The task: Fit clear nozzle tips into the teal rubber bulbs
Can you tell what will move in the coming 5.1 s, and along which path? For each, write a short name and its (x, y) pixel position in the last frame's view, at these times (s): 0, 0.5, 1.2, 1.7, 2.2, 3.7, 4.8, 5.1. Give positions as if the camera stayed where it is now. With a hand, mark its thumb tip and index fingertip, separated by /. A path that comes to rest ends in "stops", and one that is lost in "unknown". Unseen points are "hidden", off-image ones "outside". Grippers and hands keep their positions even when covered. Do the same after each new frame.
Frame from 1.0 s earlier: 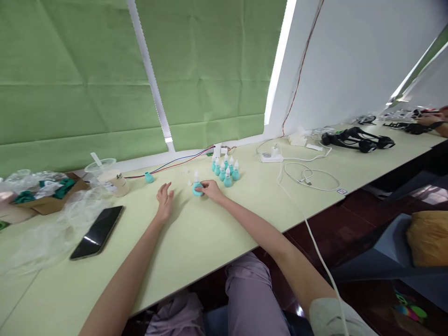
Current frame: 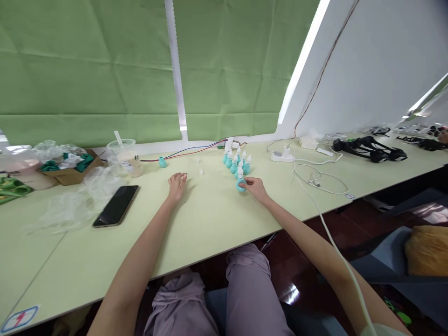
teal rubber bulb with nozzle: (241, 185) (244, 180) (253, 174) stops
small white nozzle base: (202, 172) (202, 172) (202, 172) (202, 172) (202, 172) (181, 182) (187, 181) (185, 176)
clear conical nozzle cap: (200, 161) (200, 161) (200, 161) (200, 161) (200, 161) hidden (200, 170) (202, 169)
right hand: (239, 184)/(240, 184) (244, 181)/(243, 178) (254, 175)/(254, 171) (253, 175)/(254, 171) (251, 170)/(248, 165) (198, 163)/(200, 153) (200, 173)/(198, 169) (202, 172)/(202, 167)

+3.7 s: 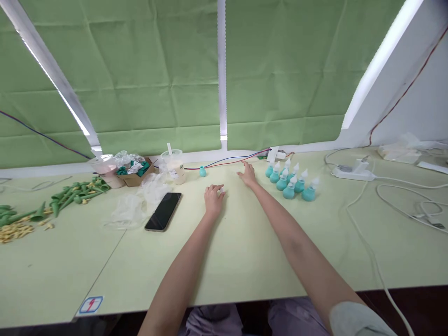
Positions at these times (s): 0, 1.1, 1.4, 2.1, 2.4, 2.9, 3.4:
small white nozzle base: (220, 192) (226, 192) (225, 187) (223, 187) (225, 187) (243, 198) (245, 199)
thin clear nozzle tip: hidden hidden hidden (232, 172) (227, 169) (248, 198) (249, 199)
left hand: (223, 193)/(224, 186) (226, 194)/(228, 191) (225, 189)/(226, 186) (223, 189)/(225, 187) (225, 188)/(226, 187) (243, 199)/(243, 198) (247, 200)/(246, 199)
right hand: (239, 173)/(241, 162) (241, 184)/(239, 180) (243, 183)/(244, 178) (234, 173)/(233, 174) (226, 168)/(227, 170) (247, 197)/(248, 198) (249, 198)/(245, 198)

